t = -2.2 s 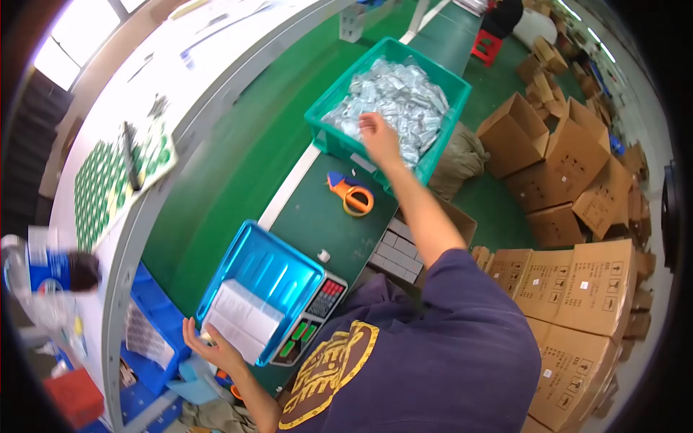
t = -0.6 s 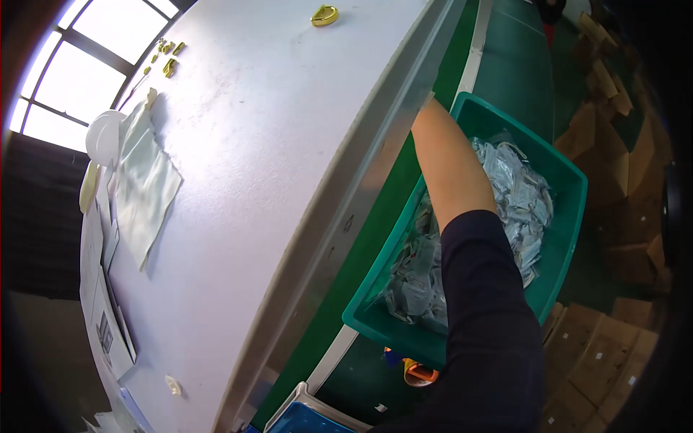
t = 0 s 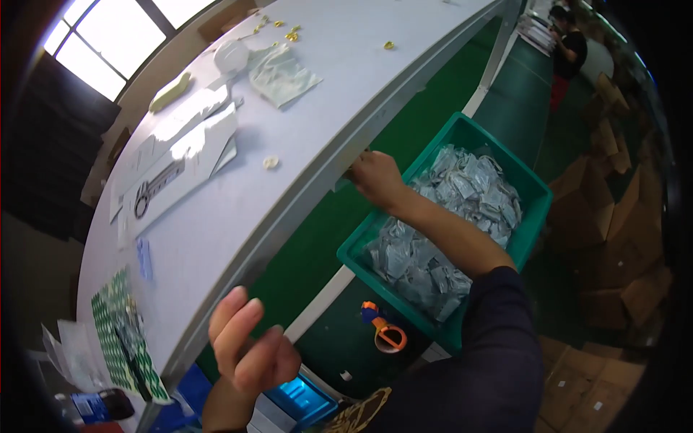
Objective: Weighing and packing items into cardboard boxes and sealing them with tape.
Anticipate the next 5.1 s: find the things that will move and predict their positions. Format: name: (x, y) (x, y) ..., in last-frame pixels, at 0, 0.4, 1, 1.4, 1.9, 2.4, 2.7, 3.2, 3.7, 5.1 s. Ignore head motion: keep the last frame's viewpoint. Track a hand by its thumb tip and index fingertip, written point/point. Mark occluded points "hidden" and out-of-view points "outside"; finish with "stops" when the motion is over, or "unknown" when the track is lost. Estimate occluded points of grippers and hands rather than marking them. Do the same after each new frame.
small white product box: (344, 180) (288, 362) outside outside outside (286, 409) (274, 399) stops
small clear bag of hardware: hidden (291, 401) outside hidden hidden hidden hidden hidden hidden hidden
left hand: (286, 334)/(273, 322) (318, 383)/(250, 360) outside outside outside (268, 424)/(244, 414) (268, 418)/(247, 408) (272, 409)/(267, 402) outside outside
right hand: (349, 173)/(352, 168) (304, 399)/(300, 390) outside outside outside (264, 383)/(262, 378) (270, 366)/(263, 365) (420, 274)/(432, 247) (307, 355)/(297, 343) (426, 425)/(423, 420)

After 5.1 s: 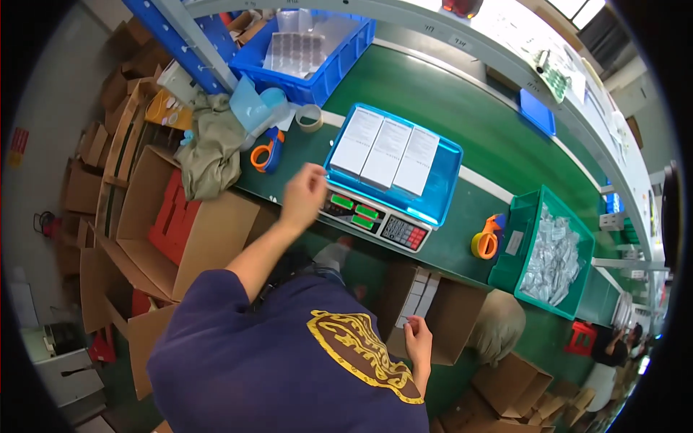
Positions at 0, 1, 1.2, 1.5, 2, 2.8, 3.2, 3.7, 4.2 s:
orange and blue tape dispenser: (487, 237) (455, 263) (429, 332) (409, 426) outside (556, 349) (568, 280) (579, 285) (579, 285)
small clear bag of hardware: hidden hidden hidden hidden hidden hidden hidden (589, 293) (591, 267)
left hand: (326, 178)/(324, 175) (380, 270)/(393, 254) (403, 349)/(424, 327) (387, 430)/(405, 416) outside/(447, 432) (541, 355)/(543, 349) (562, 297)/(563, 292) (582, 290)/(583, 281) (583, 227)/(582, 213)
right hand: (408, 324)/(411, 318) (458, 271)/(457, 271) (417, 340)/(433, 341) (392, 425)/(409, 428) outside (554, 356)/(557, 351) (571, 287)/(571, 289) (594, 292)/(596, 282) (591, 269)/(592, 264)

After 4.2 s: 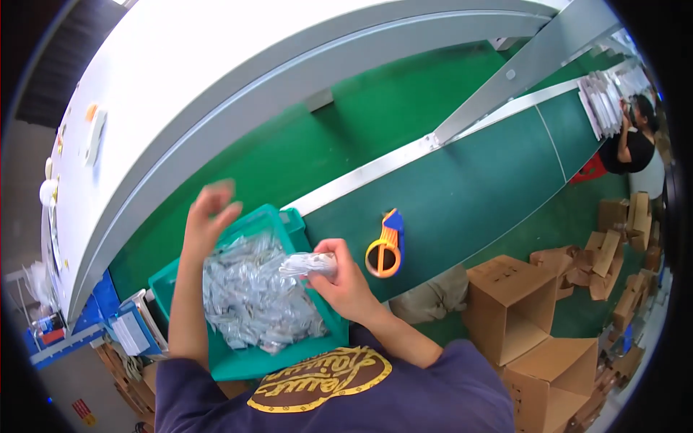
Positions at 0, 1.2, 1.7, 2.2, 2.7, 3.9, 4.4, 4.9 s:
small white product box: (318, 101) (216, 384) (225, 419) (212, 419) (193, 373) hidden hidden hidden
small white product box: (504, 43) hidden hidden hidden hidden hidden hidden (363, 251)
left hand: (238, 217)/(228, 193) (257, 393)/(184, 357) (234, 405)/(220, 380) (224, 405)/(186, 371) (230, 392)/(178, 374) (219, 301)/(209, 290) (238, 284)/(228, 271) (316, 352)/(243, 312)
right hand: (306, 274)/(308, 254) (245, 403)/(234, 354) (207, 396)/(201, 385) (204, 411)/(189, 390) (176, 360)/(171, 348) (426, 41)/(433, 35) (415, 61)/(417, 51) (291, 398)/(280, 374)

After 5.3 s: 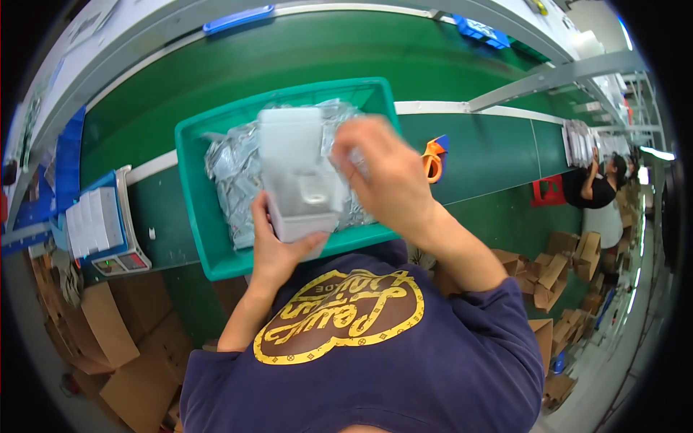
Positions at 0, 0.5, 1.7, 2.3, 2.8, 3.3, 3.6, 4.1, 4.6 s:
small white product box: (302, 195) (274, 206) (319, 242) (333, 255) (341, 271) (336, 269) (328, 262) (232, 190) (82, 229)
left hand: (321, 236)/(269, 191) (296, 233)/(239, 195) (343, 286)/(287, 212) (327, 255)/(313, 212) (345, 268)/(323, 214) (347, 272)/(314, 204) (334, 255)/(303, 198) (259, 239)/(199, 199) (70, 240)/(57, 233)
right hand: (351, 152)/(354, 142) (340, 188)/(341, 171) (345, 290)/(361, 223) (330, 237)/(335, 220) (352, 257)/(332, 235) (344, 252)/(319, 238) (334, 249)/(311, 227) (250, 171)/(245, 157) (441, 132)/(446, 123)

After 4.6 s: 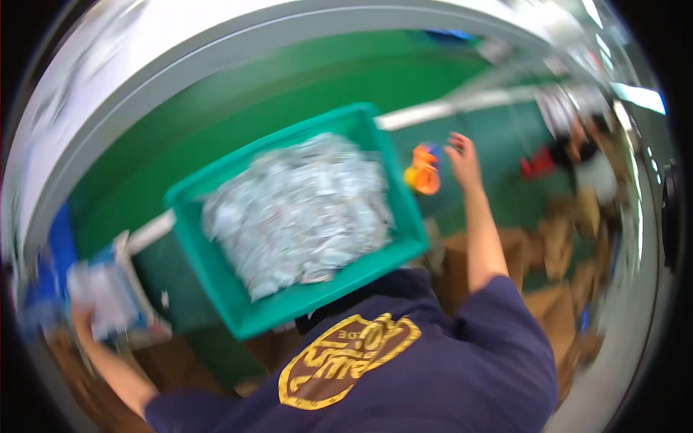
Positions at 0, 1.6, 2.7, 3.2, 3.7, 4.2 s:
orange and blue tape dispenser: (423, 170) (433, 386) outside outside outside (451, 428)
left hand: (85, 303)/(70, 297) (495, 380)/(495, 377) (468, 424)/(469, 423) (458, 432)/(458, 432) outside outside
right hand: (446, 147)/(449, 137) (437, 392)/(431, 392) outside outside outside (454, 431)/(452, 428)

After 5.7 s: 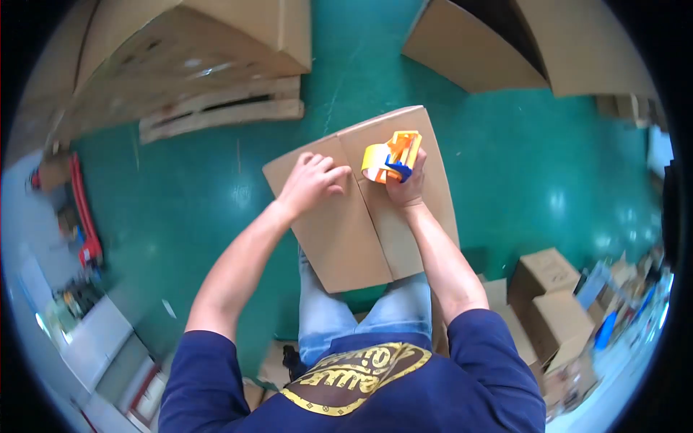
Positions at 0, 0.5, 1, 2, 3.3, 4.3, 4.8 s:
orange and blue tape dispenser: (392, 158) (361, 169) (368, 179) (349, 174) (362, 177) (364, 240) (380, 279)
large brown cardboard carton: (363, 200) (366, 202) (359, 186) (346, 169) (367, 190) (376, 213) (375, 220)
left hand: (337, 192)/(345, 174) (347, 153)/(355, 125) (342, 144)/(349, 127) (329, 123)/(323, 126) (383, 123)/(385, 129) (379, 146)/(373, 130) (372, 138)/(369, 121)
right hand: (388, 164)/(406, 142) (355, 179)/(378, 158) (366, 190)/(382, 169) (363, 189)/(372, 161) (374, 202)/(384, 171) (373, 261)/(387, 239) (392, 294)/(402, 279)

